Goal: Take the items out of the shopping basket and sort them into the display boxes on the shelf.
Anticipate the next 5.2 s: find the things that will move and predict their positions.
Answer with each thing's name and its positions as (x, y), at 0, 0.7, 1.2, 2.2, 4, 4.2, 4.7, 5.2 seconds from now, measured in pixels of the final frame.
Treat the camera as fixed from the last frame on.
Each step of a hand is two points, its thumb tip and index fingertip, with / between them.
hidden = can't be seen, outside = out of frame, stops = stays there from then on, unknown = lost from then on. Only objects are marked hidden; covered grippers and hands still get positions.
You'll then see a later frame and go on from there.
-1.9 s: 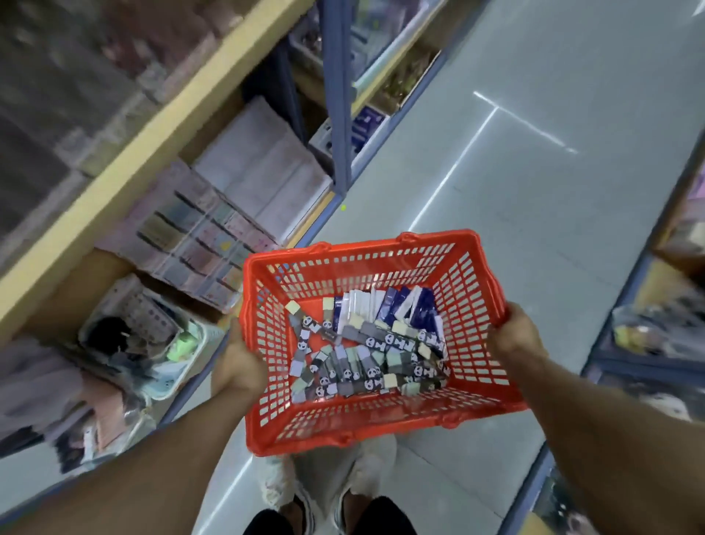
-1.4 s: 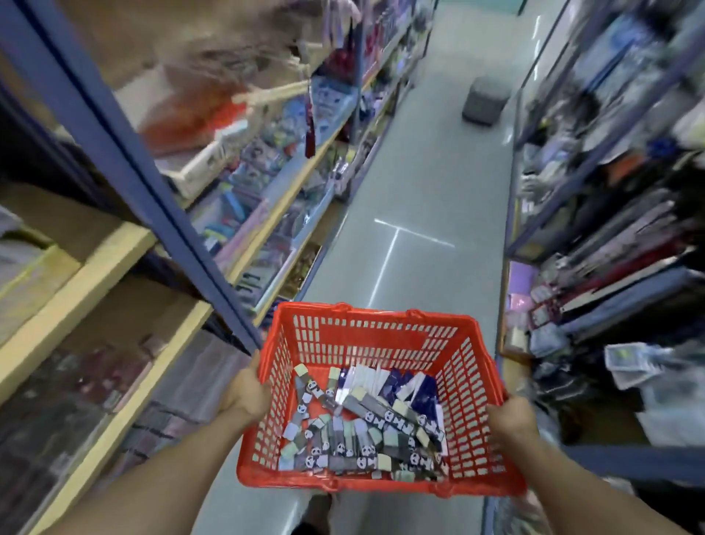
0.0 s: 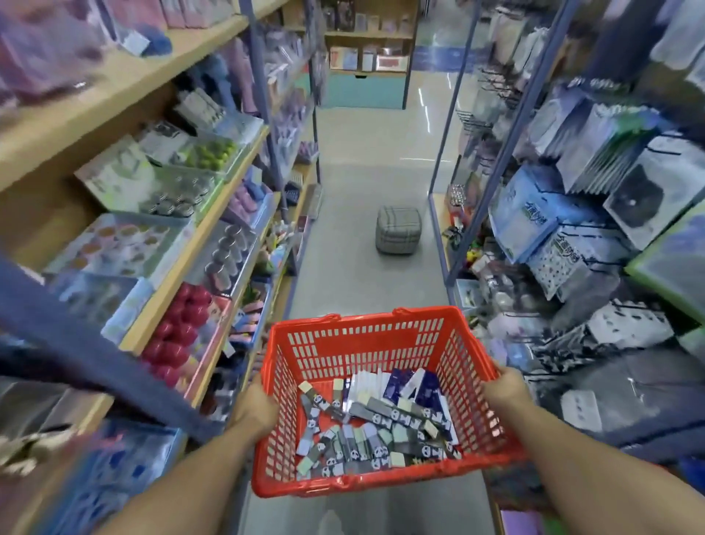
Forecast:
red shopping basket: (380, 406) (379, 222) (362, 163) (342, 147) (334, 230) stops
left hand: (276, 393)/(271, 378) (320, 203)/(313, 199) (318, 155)/(309, 157) (327, 146)/(321, 150) (328, 234)/(324, 240) (333, 236)/(331, 243) (337, 222)/(330, 224) (334, 234)/(333, 237)
right hand: (481, 386)/(478, 371) (435, 192)/(435, 188) (400, 131)/(402, 130) (348, 111)/(346, 111) (339, 199)/(337, 201) (338, 200)/(338, 200) (337, 204)/(333, 207) (337, 221)/(330, 226)

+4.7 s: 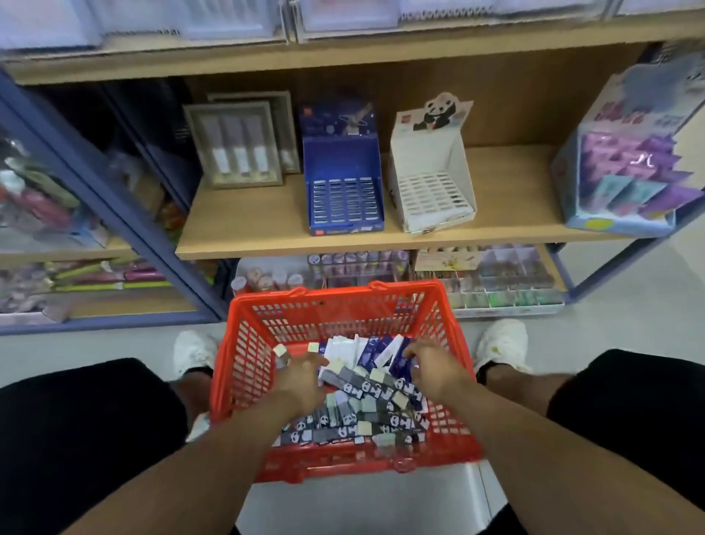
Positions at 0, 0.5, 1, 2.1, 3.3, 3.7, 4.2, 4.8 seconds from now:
panda lead case with pale yellow cap: hidden hidden (375, 381) (419, 239) (411, 165) (408, 169) (406, 171) (403, 165)
panda lead case with blue-gray cap: hidden hidden hidden (370, 276) (414, 222) stops
left hand: (325, 384)/(324, 360) (347, 381)/(340, 381) (351, 376)/(354, 374) (384, 253)/(382, 261) (419, 223)/(416, 222) stops
right hand: (417, 367)/(403, 353) (404, 383)/(390, 362) (391, 387)/(383, 369) (410, 262)/(440, 264) (413, 168)/(413, 167) (410, 173)/(410, 170) (408, 177)/(410, 178) (414, 154)/(412, 143)

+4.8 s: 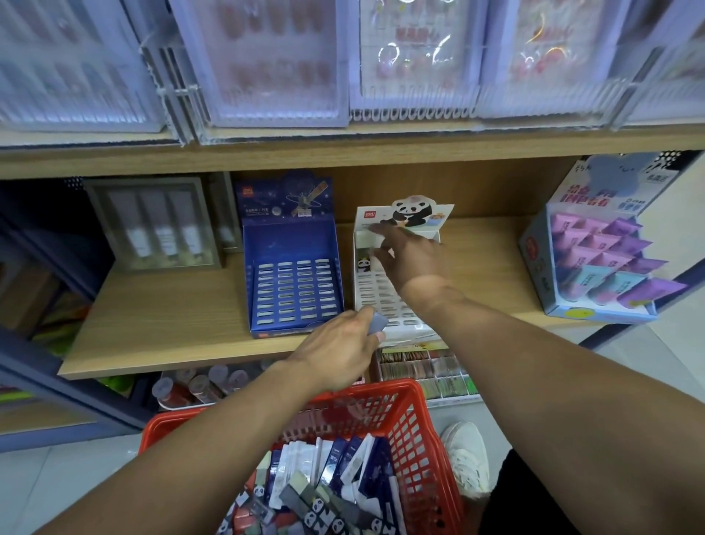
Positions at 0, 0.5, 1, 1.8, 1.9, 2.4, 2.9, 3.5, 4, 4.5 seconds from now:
panda lead case with blue-gray cap: (376, 325) (377, 323) (377, 323) (403, 246) (399, 249) (387, 252) (382, 252) (381, 256) (380, 258) (381, 247)
left hand: (384, 330)/(375, 326) (384, 328)/(373, 320) (384, 328)/(375, 323) (394, 338)/(392, 296) (393, 354)/(396, 303) (389, 358)/(397, 307) (392, 368)/(397, 307) (392, 370)/(398, 306) (389, 371)/(396, 306) (384, 374)/(396, 328)
right hand: (375, 243)/(373, 229) (377, 243)/(364, 222) (377, 244)/(372, 234) (418, 240)/(418, 234) (416, 242)/(415, 232) (402, 241)/(389, 244) (394, 228)/(388, 233) (391, 243)/(377, 236) (396, 250)/(367, 228) (406, 282)/(388, 267)

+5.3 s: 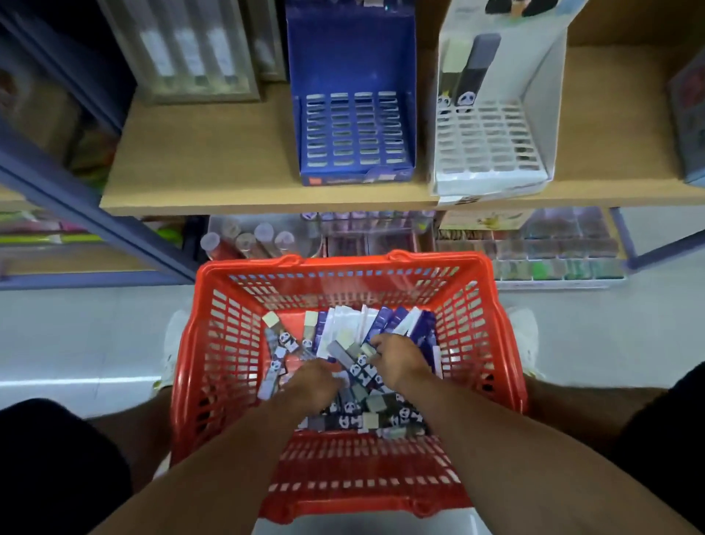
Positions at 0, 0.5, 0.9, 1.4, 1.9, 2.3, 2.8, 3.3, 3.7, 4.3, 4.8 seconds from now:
panda lead case with pale yellow cap: hidden (348, 349) (361, 306) (558, 108) (484, 33) (474, 52) (477, 56) (480, 55) (468, 65) (468, 69) (507, 32)
panda lead case with blue-gray cap: hidden hidden (333, 332) (378, 272) (457, 176) (432, 192) (437, 209) (434, 209) (429, 210) (438, 181) (446, 133)
left hand: (337, 381)/(337, 371) (345, 373)/(337, 369) (326, 331)/(328, 334) (397, 254)/(364, 262) (461, 178)/(450, 176) (437, 187)/(442, 164) (445, 204)/(448, 184) (442, 204)/(446, 178) (437, 206)/(441, 180) (453, 164)/(443, 166) (450, 105)/(455, 108)
right hand: (372, 356)/(370, 348) (353, 359)/(354, 358) (367, 321)/(372, 316) (513, 95)/(519, 105) (489, 61)/(485, 40) (476, 55)/(468, 56) (491, 45)/(473, 36) (489, 44)/(475, 37) (480, 57)/(467, 47) (487, 52)/(477, 50) (464, 54)/(461, 65)

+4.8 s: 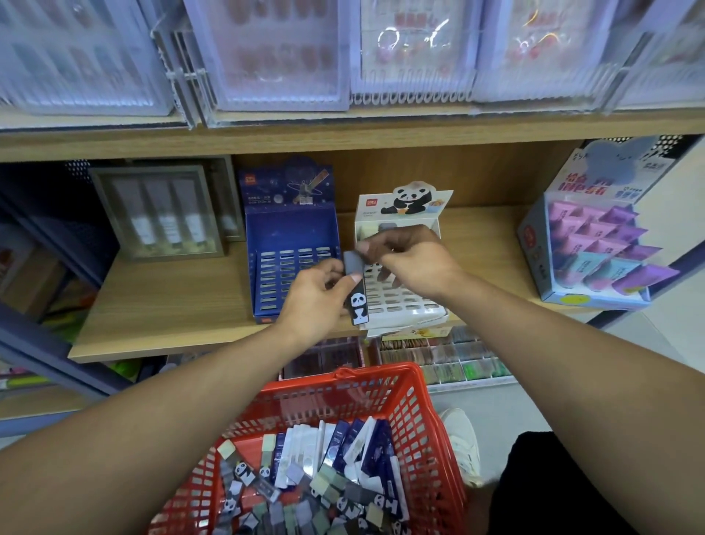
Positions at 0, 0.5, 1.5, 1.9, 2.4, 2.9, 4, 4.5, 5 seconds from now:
white panda display box: (400, 263) (400, 263) (400, 263) (400, 263) (400, 263) (398, 263) (356, 269) stops
blue space-themed display box: (293, 245) (293, 245) (293, 245) (293, 245) (293, 245) (293, 244) (258, 261) stops
panda lead case with blue-gray cap: (357, 288) (406, 237) (388, 249) (384, 250) (384, 251) (342, 259) stops
left hand: (356, 271)/(360, 274) (365, 366)/(382, 309) (367, 378)/(382, 311) (365, 377)/(376, 308) (362, 377)/(375, 310) (346, 373)/(350, 294) (311, 394)/(302, 320) (298, 489)/(299, 467) outside/(335, 533)
right hand: (358, 245)/(359, 251) (422, 229)/(411, 217) (403, 237)/(397, 233) (405, 236)/(392, 228) (418, 259)/(387, 226) (396, 283)/(379, 225) (316, 329)/(329, 297) (341, 414)/(340, 416) (368, 504)/(361, 484)

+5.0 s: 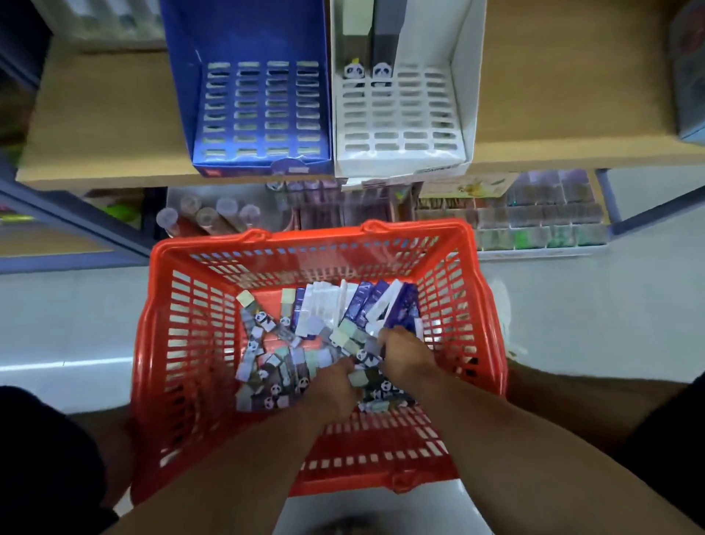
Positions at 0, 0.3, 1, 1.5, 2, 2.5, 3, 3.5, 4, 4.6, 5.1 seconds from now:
panda lead case with blue-gray cap: hidden hidden (379, 277) (447, 53) (440, 10) (424, 12) (423, 27) (416, 33) (416, 35) (414, 16) (414, 16)
panda lead case with mint green cap: (363, 378) (361, 367) (341, 306) (344, 149) (353, 115) (356, 142) (358, 152) (362, 152) (362, 146) (432, 36) (427, 31)
left hand: (355, 388)/(354, 378) (360, 376)/(356, 375) (333, 281)/(331, 281) (319, 98)/(324, 113) (331, 82)/(322, 81) (339, 107)/(335, 116) (337, 114)/(330, 124) (342, 115)/(337, 128) (342, 107)/(342, 123) (370, 117)/(367, 87) (376, 206)/(388, 143)
right hand: (389, 358)/(383, 340) (393, 345)/(389, 334) (372, 288)/(388, 280) (456, 10)/outside outside outside outside outside outside (452, 23)/outside (461, 25)/outside

